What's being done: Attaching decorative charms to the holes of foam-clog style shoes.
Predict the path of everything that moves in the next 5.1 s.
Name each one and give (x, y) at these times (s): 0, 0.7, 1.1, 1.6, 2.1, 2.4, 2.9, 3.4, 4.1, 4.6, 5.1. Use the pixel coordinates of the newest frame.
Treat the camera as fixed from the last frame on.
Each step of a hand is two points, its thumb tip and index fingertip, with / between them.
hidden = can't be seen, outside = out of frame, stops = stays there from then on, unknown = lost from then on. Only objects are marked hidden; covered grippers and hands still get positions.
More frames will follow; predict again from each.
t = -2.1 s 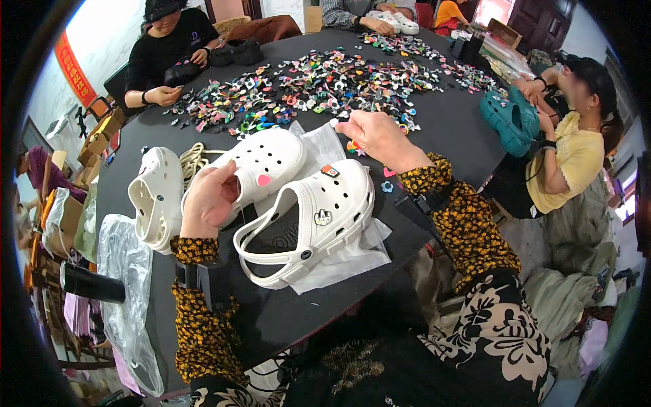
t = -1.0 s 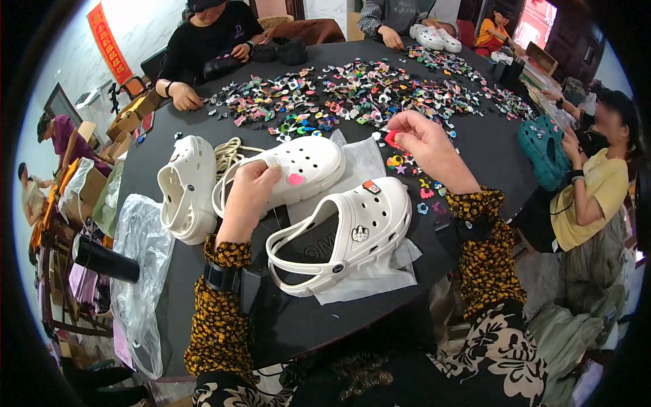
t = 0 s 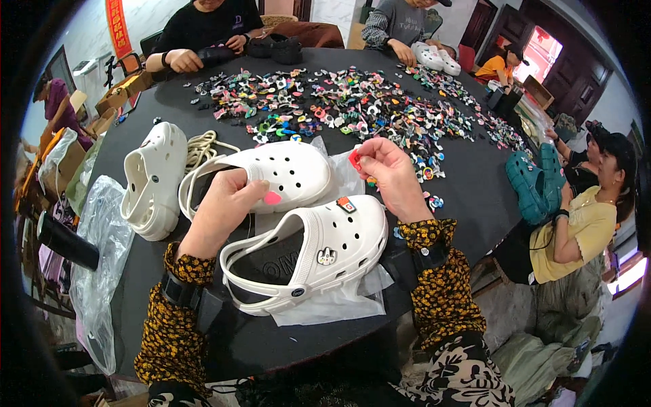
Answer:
red square charm: (355, 160) (353, 177) (350, 190) (325, 156) (296, 159) (298, 158) (295, 160) (290, 162) (285, 166) (284, 156) (302, 159)
left hand: (264, 184)/(271, 192) (265, 181)/(269, 190) (261, 187)/(268, 187) (264, 186)/(270, 189) (274, 184)/(267, 193) (275, 185)/(266, 194) (276, 183)/(264, 197) (270, 188)/(263, 198) (271, 194)/(270, 198) (272, 177)/(271, 191) (292, 207)/(269, 203)
right hand: (362, 160)/(358, 152) (367, 173)/(354, 170) (362, 191)/(353, 187) (337, 153)/(330, 156) (300, 162)/(300, 158) (301, 163)/(300, 157) (304, 169)/(300, 164) (312, 177)/(305, 168) (310, 183)/(300, 176) (311, 174)/(298, 167) (356, 188)/(341, 176)

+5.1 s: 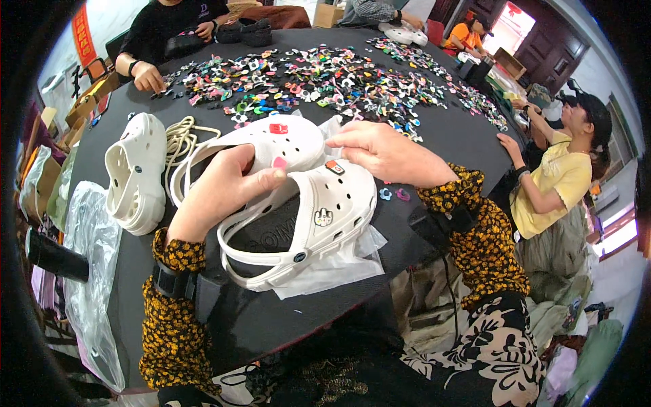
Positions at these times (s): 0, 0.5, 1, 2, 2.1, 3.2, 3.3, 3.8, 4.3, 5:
orange and white cup charm: (335, 168) hidden hidden (366, 167) (364, 167) (365, 173) (360, 167) (337, 159) stops
left hand: (283, 174)/(257, 176) (284, 195)/(260, 187) (283, 194)/(260, 192) (283, 189)/(260, 190) (284, 188)/(261, 189) (281, 189)/(258, 189) (282, 189)/(261, 189) (286, 190)/(263, 190) (283, 193)/(266, 185) (283, 190)/(260, 192)
right hand: (342, 152)/(326, 142) (312, 155)/(318, 158) (312, 154)/(325, 159) (368, 175)/(365, 167) (368, 176)/(365, 169) (372, 177)/(373, 172) (370, 172)/(370, 166) (348, 158)/(348, 155) (347, 163)/(342, 160) (348, 169)/(339, 165)

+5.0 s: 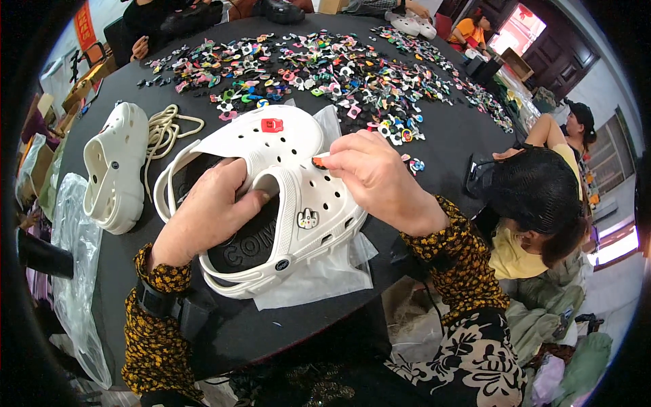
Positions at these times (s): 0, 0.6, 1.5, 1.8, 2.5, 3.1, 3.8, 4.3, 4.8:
white clog with pink heart charm: (252, 147) (251, 148) (241, 147) (256, 146) (245, 136) (226, 142) (231, 135) (313, 65) (445, 89)
white clog with bunny charm: (289, 224) (291, 225) (292, 217) (294, 218) (290, 212) (278, 205) (289, 196) (403, 139) (490, 137)
red square charm: (272, 125) (272, 125) (250, 104) (276, 123) (267, 114) (241, 126) (238, 127) (352, 53) (472, 87)
orange and white cup charm: (318, 162) (317, 168) (327, 158) (328, 162) (322, 151) (294, 143) (301, 130) (433, 66) (494, 95)
white tissue sheet: (325, 277) (325, 277) (325, 277) (325, 277) (325, 277) (325, 277) (324, 267) (455, 213) (503, 175)
left hand: (263, 192)/(239, 193) (264, 195)/(237, 199) (227, 143)/(246, 137) (264, 199)/(244, 185) (240, 190)/(225, 189) (224, 187)/(212, 187) (228, 183)/(216, 185) (369, 126)/(333, 124) (482, 125)/(465, 120)
right hand: (337, 171)/(327, 166) (346, 186)/(327, 173) (367, 213)/(352, 197) (342, 255)/(326, 236) (395, 264)/(390, 250) (350, 224)/(352, 192) (331, 206)/(307, 195) (459, 155)/(440, 126) (513, 149)/(506, 136)

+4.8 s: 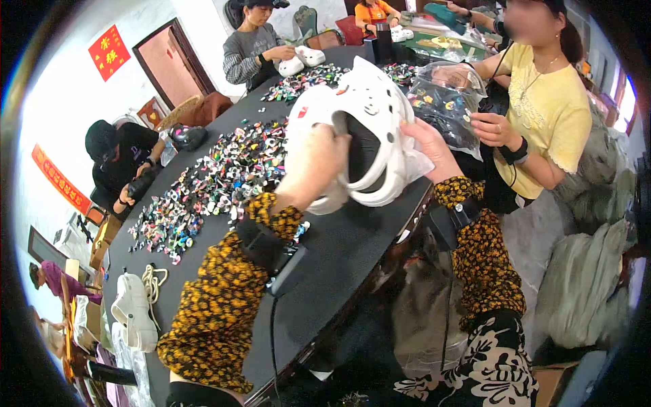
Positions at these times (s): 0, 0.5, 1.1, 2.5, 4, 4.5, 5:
white clog with pink heart charm: (308, 124) (379, 147) stops
white clog with bunny charm: (372, 134) (375, 154) (375, 154) hidden hidden hidden hidden
red square charm: (302, 113) (320, 136) hidden hidden hidden hidden hidden
olive-brown woven sack: (453, 294) (453, 294) (453, 294) (450, 274) (441, 282) (448, 277) (448, 277)
left hand: (342, 138)/(327, 145) (337, 208)/(336, 166) (279, 343)/(283, 324) (315, 339)/(314, 304) (288, 356)/(282, 319) (301, 341)/(307, 307) (316, 326)/(315, 295)
right hand: (405, 124)/(393, 116) (462, 190)/(458, 183) (397, 372)/(398, 370) (376, 323)/(375, 320) (432, 293)/(432, 296) (430, 318)/(425, 320) (438, 315)/(438, 317)

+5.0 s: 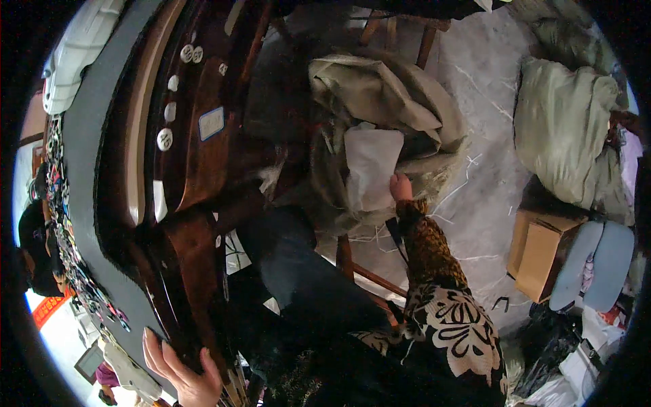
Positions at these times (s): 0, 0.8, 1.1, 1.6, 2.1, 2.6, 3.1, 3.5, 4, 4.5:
white fabric wrapping sheet: (371, 168) (337, 174) (350, 174) (350, 174) (350, 174) (350, 174) (350, 174) (350, 174) (350, 174) (345, 181)
pair of white clogs in clear plastic bag: hidden hidden hidden hidden hidden hidden hidden (401, 127) (401, 127) (387, 137)
olive-brown woven sack: (392, 132) (392, 132) (385, 120) (397, 121) (395, 136) (388, 137) stops
left hand: (203, 349)/(164, 338) (210, 351)/(166, 343) (211, 357)/(165, 349) (210, 359)/(160, 349) (205, 363)/(154, 355) (206, 375)/(152, 372) (201, 382)/(150, 384) (204, 376)/(153, 377) (210, 361)/(157, 354) (196, 360)/(158, 347)
right hand: (393, 173)/(393, 174) (344, 170)/(352, 172) (393, 112)/(385, 117) (437, 71)/(441, 71) (428, 113)/(434, 109) (410, 115)/(414, 111) (422, 99)/(426, 96) (417, 129)/(419, 125) (416, 151)/(416, 147) (358, 162)/(367, 150)

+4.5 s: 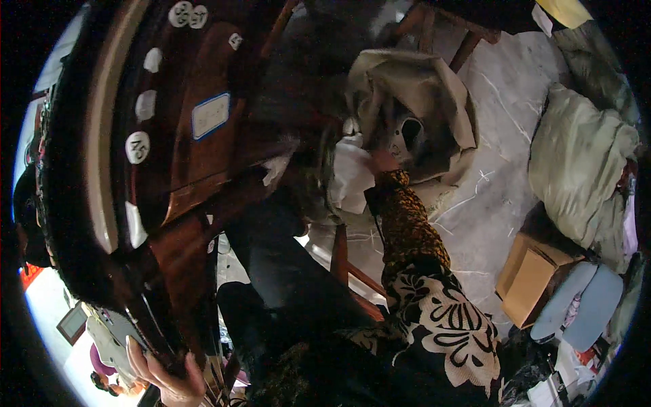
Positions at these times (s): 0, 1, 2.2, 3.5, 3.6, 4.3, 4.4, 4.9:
white fabric wrapping sheet: (351, 175) outside hidden (80, 336) (118, 300) (344, 168) (390, 154) (436, 163)
pair of white clogs in clear plastic bag: (403, 138) (463, 378) (81, 369) hidden hidden hidden hidden (85, 341)
left hand: (176, 354)/(139, 345) (181, 342)/(147, 336) (132, 375)/(88, 368) (109, 401)/(102, 406) unknown

